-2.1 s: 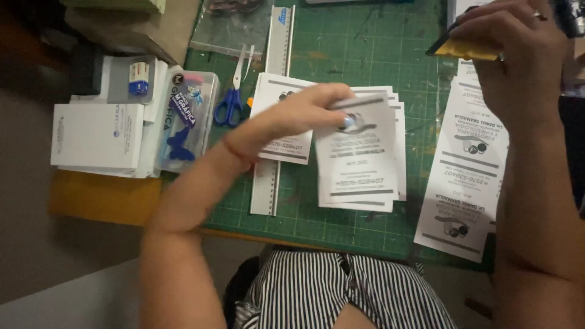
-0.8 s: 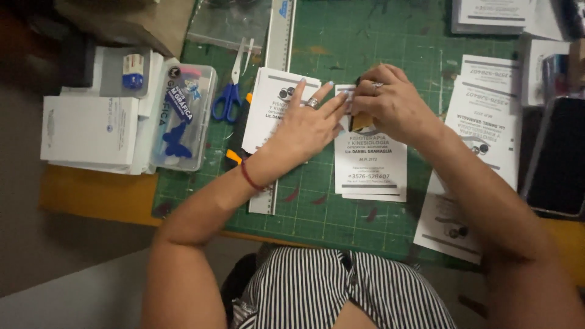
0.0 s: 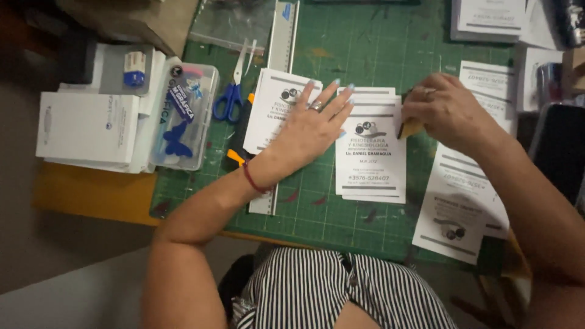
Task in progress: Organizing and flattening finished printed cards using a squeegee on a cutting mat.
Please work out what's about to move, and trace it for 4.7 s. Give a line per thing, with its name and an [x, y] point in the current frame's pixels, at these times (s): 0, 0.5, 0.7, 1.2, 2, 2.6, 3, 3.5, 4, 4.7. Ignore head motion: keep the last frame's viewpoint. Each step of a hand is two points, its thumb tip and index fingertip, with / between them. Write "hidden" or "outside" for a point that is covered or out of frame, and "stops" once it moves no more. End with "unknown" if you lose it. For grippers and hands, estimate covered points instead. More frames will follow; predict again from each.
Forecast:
yellow squeegee with black edge: [410, 126] [373, 122] [369, 125] [351, 110] [393, 103] stops
white printed card: [278, 110] [278, 110] [278, 110] [278, 110] [278, 110] [278, 110] [278, 110] [289, 121] stops
left hand: [343, 130]/[351, 104] [397, 182]/[394, 137] [403, 180]/[403, 133] [400, 182]/[405, 132] [295, 114]/[291, 78] [295, 113]/[294, 77] [293, 114]/[294, 76] [292, 111]/[300, 78] [281, 91]/[293, 77] [281, 89]/[288, 85]
right hand: [417, 125]/[401, 119] [386, 118]/[372, 115] [371, 123]/[362, 119] [354, 107]/[345, 103] [395, 102]/[393, 92] [401, 97]/[396, 91] [402, 94]/[395, 91] [395, 98]/[393, 91] stops

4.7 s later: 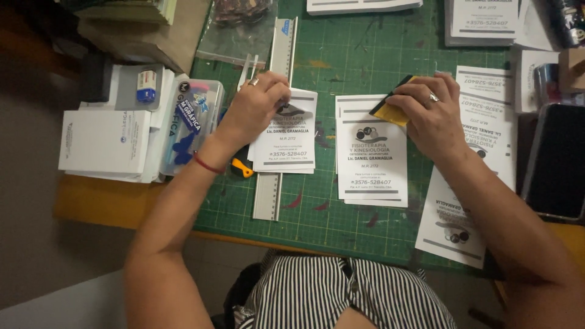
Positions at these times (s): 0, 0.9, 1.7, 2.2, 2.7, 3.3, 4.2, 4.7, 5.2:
yellow squeegee with black edge: [391, 111] [391, 110] [391, 109] [391, 109] [392, 110] [427, 86] [425, 87] [425, 88] [422, 94]
white printed card: [284, 131] [284, 131] [288, 135] [294, 138] [297, 138] [359, 147] [365, 156] [372, 155] [373, 163]
left hand: [282, 100]/[288, 96] [274, 99]/[283, 95] [276, 106]/[282, 98] [278, 109]/[283, 97] [280, 110]/[282, 104] [354, 110]/[367, 112] [361, 122]/[377, 114] [370, 115]/[380, 106] [368, 120]/[381, 110]
right hand: [392, 104]/[390, 98] [394, 102]/[390, 97] [392, 103]/[389, 98] [394, 100]/[391, 97] [396, 103]/[391, 97] [434, 83]/[428, 73] [436, 86]/[429, 71] [430, 86]/[428, 73] [422, 85]/[423, 80]

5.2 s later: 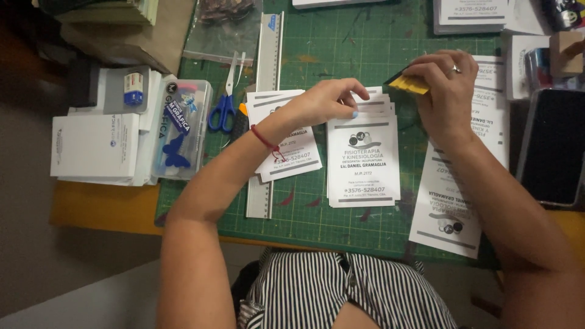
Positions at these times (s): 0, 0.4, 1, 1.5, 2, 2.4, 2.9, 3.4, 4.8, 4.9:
yellow squeegee with black edge: [408, 83] [408, 84] [368, 154] [360, 179] [360, 179] [360, 179] [362, 180] [400, 108] [379, 132] [377, 131]
white printed card: [361, 155] [361, 156] [361, 155] [362, 163] [362, 163] [363, 165] [365, 168] [360, 170] stops
left hand: [354, 112]/[367, 101] [352, 114]/[367, 102] [353, 116]/[362, 108] [354, 118]/[363, 110] [350, 121]/[366, 108] [353, 108]/[368, 104] [352, 113]/[368, 103] [341, 149]/[344, 115] [404, 191]/[398, 138] [402, 190]/[391, 148]
right hand: [407, 75]/[408, 69] [407, 75]/[407, 69] [390, 149]/[379, 147] [382, 182]/[364, 170] [382, 182]/[363, 170] [381, 184]/[363, 170] [383, 182]/[363, 171] [402, 115]/[412, 48] [388, 130]/[372, 119] [380, 131]/[369, 124]

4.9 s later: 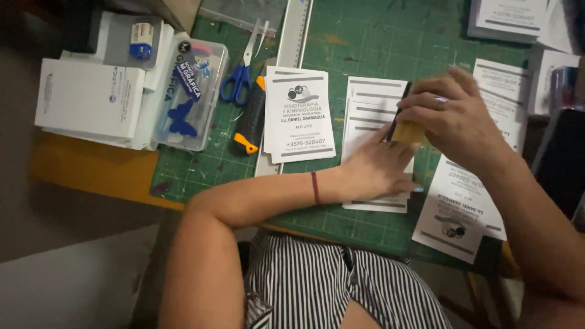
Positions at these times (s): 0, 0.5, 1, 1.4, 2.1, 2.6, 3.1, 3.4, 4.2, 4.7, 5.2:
yellow squeegee with black edge: [408, 126] [394, 121] [358, 117] [426, 86] [442, 111] [489, 96] [476, 103] [474, 104] [407, 156] [407, 156] [414, 158]
white printed card: [302, 115] [302, 115] [302, 115] [302, 115] [302, 117] [350, 121] [383, 153] [383, 154] [384, 154] [381, 158] [382, 161]
left hand: [421, 190]/[415, 146] [420, 186]/[419, 139] [419, 185]/[417, 143] [379, 156]/[402, 128] [290, 79]/[298, 72] [333, 77]/[347, 70] [379, 103]/[395, 102] [379, 107]/[398, 99] [386, 102]/[403, 94] [382, 103]/[400, 94] [382, 99]/[397, 96]
right hand: [409, 127]/[401, 118] [393, 127]/[384, 107] [363, 122]/[348, 112] [420, 81]/[420, 67] [438, 102]/[437, 98] [482, 80]/[488, 82] [470, 90]/[474, 88] [467, 90]/[468, 91] [430, 148]/[418, 145] [428, 154]/[418, 152] [433, 157]/[421, 152]

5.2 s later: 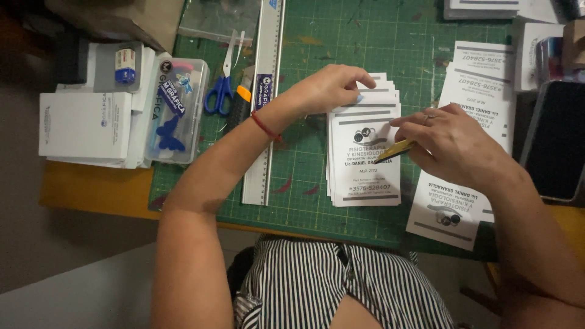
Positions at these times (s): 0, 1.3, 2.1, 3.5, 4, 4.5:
yellow squeegee with black edge: [394, 150] [351, 127] [382, 127] [344, 124] [295, 116] [279, 89]
white printed card: [367, 155] [359, 164] stops
left hand: [357, 94]/[373, 89] [337, 141]/[352, 108] [334, 141]/[345, 111] [405, 201]/[408, 148] [408, 202]/[405, 153] [407, 221]/[409, 169]
right hand: [412, 146]/[400, 143] [346, 121]/[338, 118] [386, 119]/[379, 122] [343, 125]/[336, 115] [290, 109]/[293, 104] [320, 65]/[307, 56]

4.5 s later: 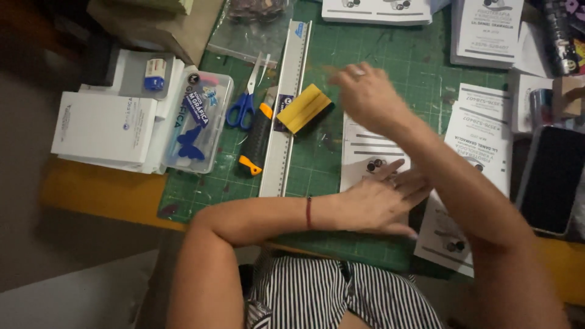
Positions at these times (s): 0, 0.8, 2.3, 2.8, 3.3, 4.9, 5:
stack of printed cards: [375, 161] [375, 161] [448, 97] [403, 118] [401, 116] hidden [507, 16]
left hand: [425, 242]/[425, 193] [401, 238]/[427, 204] [397, 118]/[376, 51] [363, 120]/[369, 104] [359, 120]/[365, 105] [368, 119]/[376, 109] [370, 120]/[379, 110]
right hand: [344, 91]/[331, 82] [380, 105]/[381, 107] [475, 106]/[492, 74] [423, 127]/[434, 117] [429, 128]/[472, 83] unknown

